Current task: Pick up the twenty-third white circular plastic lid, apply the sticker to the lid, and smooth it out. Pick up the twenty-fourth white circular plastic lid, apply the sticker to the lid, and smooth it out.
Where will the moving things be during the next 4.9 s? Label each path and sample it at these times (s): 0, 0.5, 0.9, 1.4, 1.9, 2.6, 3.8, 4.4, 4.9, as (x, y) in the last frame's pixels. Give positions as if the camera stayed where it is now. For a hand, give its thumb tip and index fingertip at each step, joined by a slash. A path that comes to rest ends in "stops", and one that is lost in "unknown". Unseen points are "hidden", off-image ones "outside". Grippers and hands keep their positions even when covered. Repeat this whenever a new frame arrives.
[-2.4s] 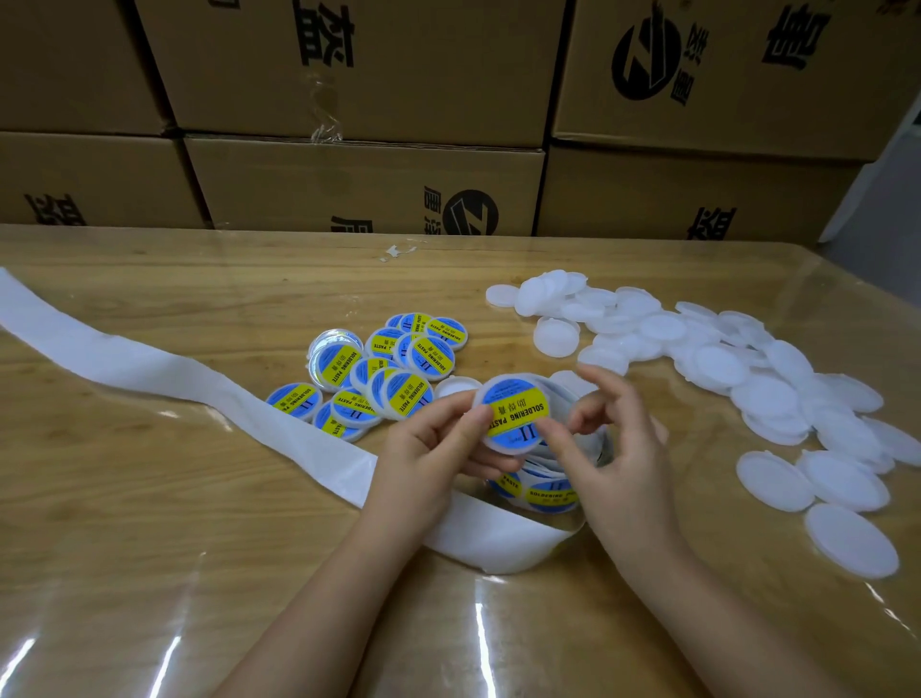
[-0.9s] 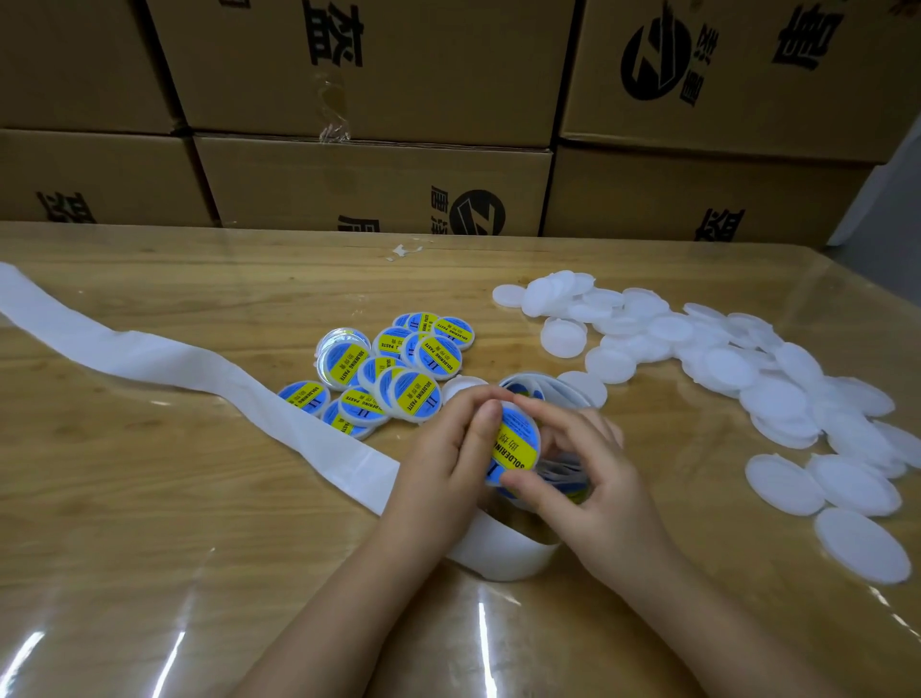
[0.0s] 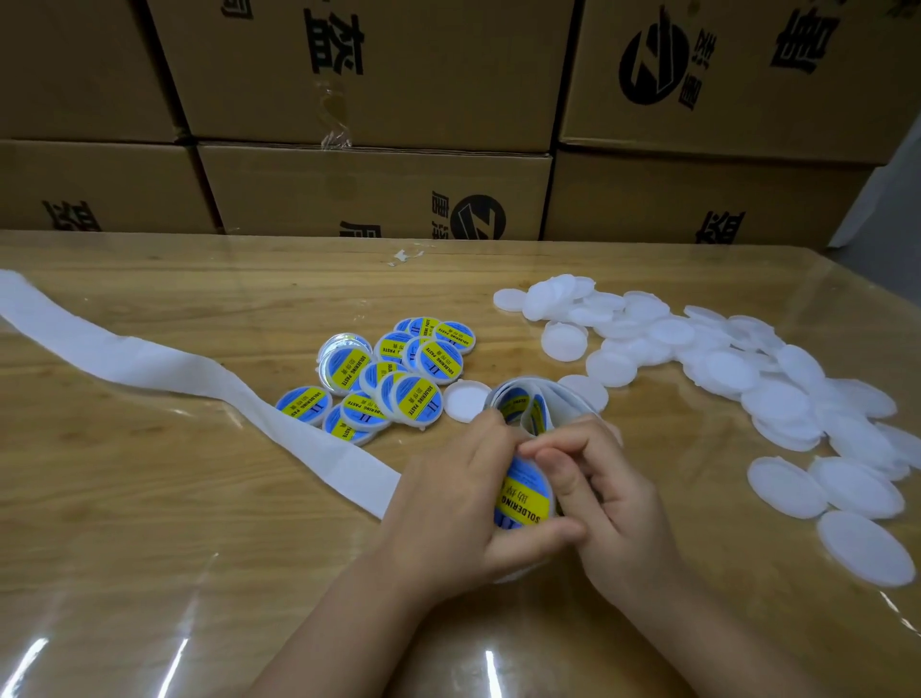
white plastic lid with blue-yellow sticker: (520, 495) (393, 409) (393, 404) (413, 395) hidden hidden hidden hidden hidden
white plastic lid: (468, 402) (468, 402) (468, 402) (468, 402) hidden hidden (511, 437) (472, 412) (473, 411)
sticker roll with trailing backing strip: (544, 439) (544, 439) (544, 439) (544, 439) (544, 439) (544, 439) (546, 439) (545, 436) (609, 423)
left hand: (581, 509)/(528, 454) (395, 373)/(390, 396) (391, 424)/(363, 364) (476, 422)/(488, 395) (461, 363)/(455, 376) (485, 408)/(488, 416) (511, 439)/(488, 448) (472, 412)/(448, 432) (476, 410)/(454, 430)
right hand: (541, 445)/(518, 443) (633, 387)/(610, 370) (583, 426)/(571, 399) (584, 421)/(571, 405) (590, 418)/(570, 409) (583, 423)/(577, 387) (571, 427)/(564, 385) (533, 462)/(502, 441) (551, 432)/(557, 418)

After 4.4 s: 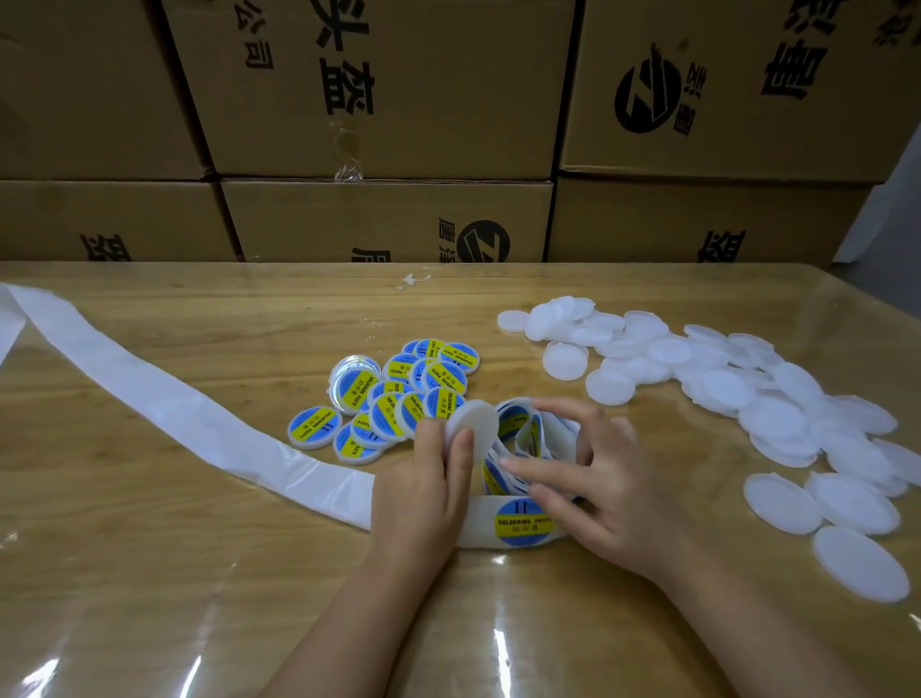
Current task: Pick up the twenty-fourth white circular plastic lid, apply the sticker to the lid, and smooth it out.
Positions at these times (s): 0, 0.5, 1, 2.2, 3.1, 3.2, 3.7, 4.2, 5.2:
white plastic lid: (471, 430) (472, 429) (488, 429) (493, 437) (522, 436) (523, 436) (528, 438) (539, 441) (525, 445)
sticker roll with trailing backing strip: (535, 452) (594, 440) stops
left hand: (470, 430)/(449, 449) (475, 429)/(456, 447) (498, 436)/(470, 440) (482, 426)/(481, 457) (514, 453)/(529, 457) (515, 455)/(529, 459) (520, 457)/(534, 461) (538, 465)/(526, 477) (494, 415)/(512, 452)
right hand: (529, 477)/(499, 457) (547, 449)/(554, 436) (526, 486)/(524, 493) (523, 469)/(512, 472) (548, 438)/(549, 432) (550, 441)/(551, 433) (551, 440)/(553, 434) (551, 438)/(558, 431) (532, 456)/(494, 435)

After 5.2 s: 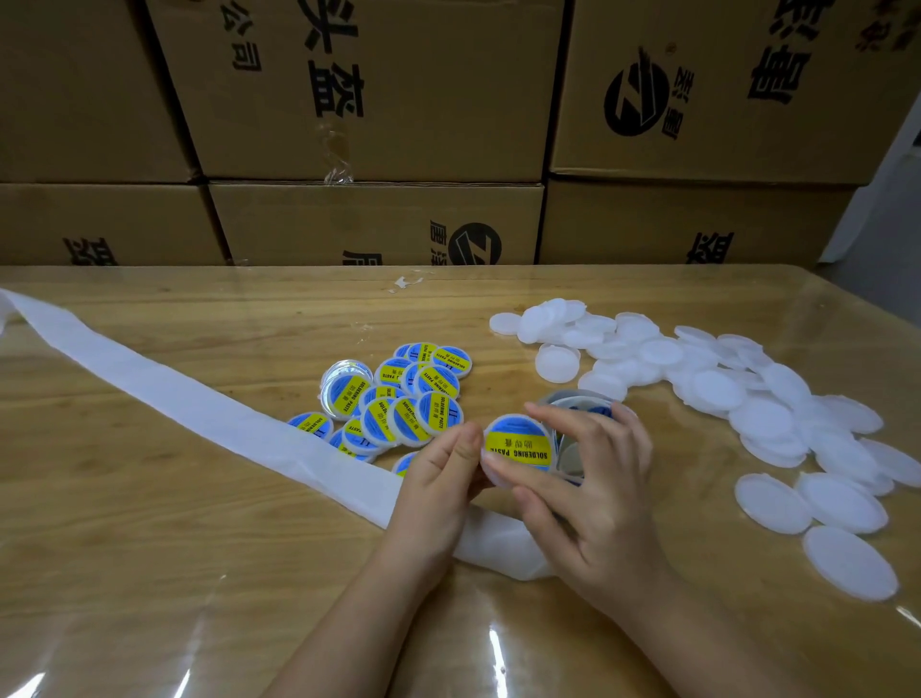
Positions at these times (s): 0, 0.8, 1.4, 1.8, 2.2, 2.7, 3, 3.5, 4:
white plastic lid: (518, 450) (476, 435) (500, 455) (502, 460) (527, 464) (505, 467) (497, 477) (406, 445) (461, 436)
left hand: (486, 420)/(505, 458) (440, 407)/(480, 412) (465, 416)/(509, 424) (466, 410)/(504, 428) (516, 458)/(523, 439) (508, 428)/(501, 458) (510, 452)/(496, 470) (397, 404)/(396, 445) (423, 442)/(406, 398)
right hand: (525, 461)/(487, 441) (535, 454)/(501, 435) (544, 439)/(513, 417) (506, 473)/(487, 441) (548, 436)/(535, 415) (516, 461)/(513, 429) (553, 446)/(526, 427) (701, 423)/(688, 394) (622, 434)/(604, 386)

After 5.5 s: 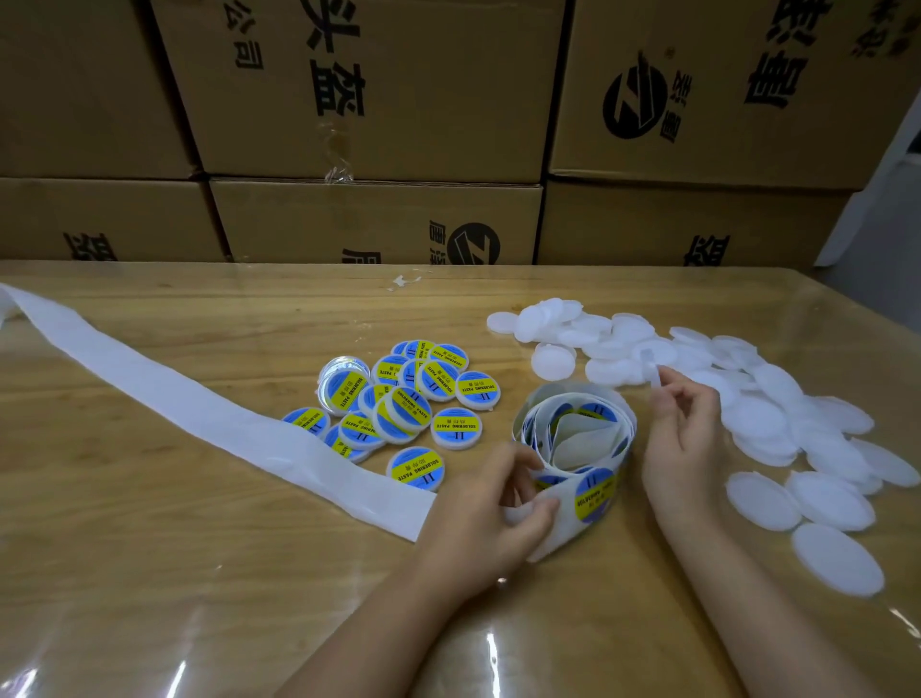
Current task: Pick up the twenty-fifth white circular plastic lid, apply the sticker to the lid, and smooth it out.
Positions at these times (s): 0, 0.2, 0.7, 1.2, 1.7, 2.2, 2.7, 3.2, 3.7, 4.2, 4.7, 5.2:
white plastic lid: (652, 374) (588, 390) (534, 446) (486, 410) (503, 431) (505, 430) (497, 426) (490, 415) (504, 429) (513, 428) stops
sticker roll with trailing backing strip: (576, 439) (570, 445) (575, 439) (574, 446) (573, 449) (571, 452) (572, 452) (555, 456) stops
left hand: (556, 499)/(547, 476) (557, 488)/(534, 419) (518, 460)/(507, 462) (462, 421)/(455, 422) (489, 432)/(490, 460) (494, 438)/(485, 456) (485, 433)/(481, 449) (473, 425)/(466, 454) (486, 428)/(502, 431) (484, 426)/(511, 434) (499, 438)/(520, 432) (500, 440)/(522, 441)
right hand: (660, 389)/(658, 392) (601, 406)/(598, 410) (574, 428)/(552, 436) (530, 458)/(519, 443) (510, 476)/(490, 458) (499, 488)/(484, 461) (488, 488)/(479, 493) (554, 428)/(555, 424) (547, 429)/(548, 425) stops

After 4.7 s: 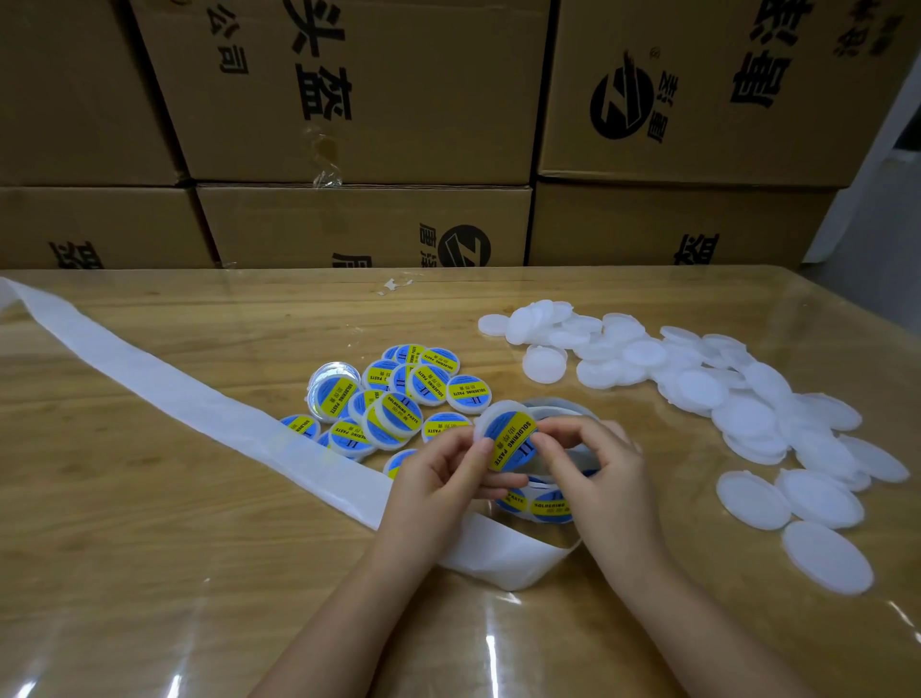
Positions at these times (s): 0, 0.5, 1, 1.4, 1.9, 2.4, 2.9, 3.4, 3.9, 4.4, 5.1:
white plastic lid: (504, 435) (506, 436) (506, 442) (484, 432) (499, 443) (500, 454) (475, 445) (491, 483) (458, 458) (481, 477) (470, 472)
left hand: (488, 443)/(510, 437) (490, 445)/(512, 446) (496, 448)/(512, 451) (452, 421)/(483, 432) (468, 431)/(494, 458) (472, 432)/(491, 462) (442, 409)/(483, 441) (477, 430)/(493, 468) (427, 410)/(474, 426) (455, 425)/(489, 447) (440, 416)/(482, 435)
right hand: (530, 438)/(530, 434) (532, 438)/(531, 434) (526, 436)/(542, 428) (541, 435)/(514, 427) (510, 455)/(482, 445) (505, 459)/(477, 442) (529, 445)/(501, 441) (496, 474)/(466, 464) (527, 453)/(500, 451) (509, 457)/(482, 450) (520, 450)/(492, 441)

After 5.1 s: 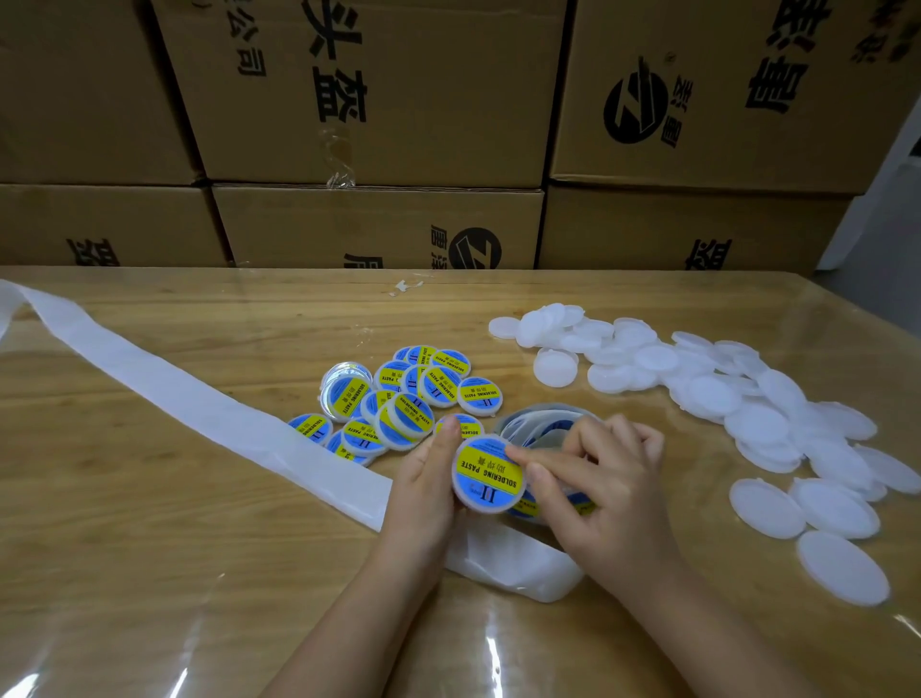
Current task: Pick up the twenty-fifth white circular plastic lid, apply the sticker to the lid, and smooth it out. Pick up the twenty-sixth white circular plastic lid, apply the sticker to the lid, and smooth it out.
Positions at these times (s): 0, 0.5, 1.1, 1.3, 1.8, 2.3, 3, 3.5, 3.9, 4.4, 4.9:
white plastic lid: (489, 474) (480, 463) (517, 451) (455, 429) (428, 431) (451, 427) stops
white plastic lid: (767, 508) (767, 508) (767, 508) (767, 508) (767, 508) (696, 459) (616, 404) (554, 466) (514, 475) (491, 429) (484, 434)
left hand: (454, 418)/(494, 437) (441, 417)/(484, 432) (499, 452)/(501, 425) (442, 428)/(441, 410) (414, 463)/(410, 412) (452, 458)/(450, 426) (501, 449)/(496, 412) (536, 469)/(530, 464) (513, 453)/(491, 454) (482, 437)/(470, 442) (479, 437)/(463, 439)
right hand: (535, 453)/(506, 444) (526, 475)/(500, 479) (579, 419)/(556, 410) (669, 411)/(657, 377) (679, 474)/(684, 442) (645, 462)/(640, 448) (614, 404)/(604, 389) (590, 435)/(564, 411) (564, 438)/(541, 433) (525, 470)/(539, 486) (519, 484)/(516, 487)

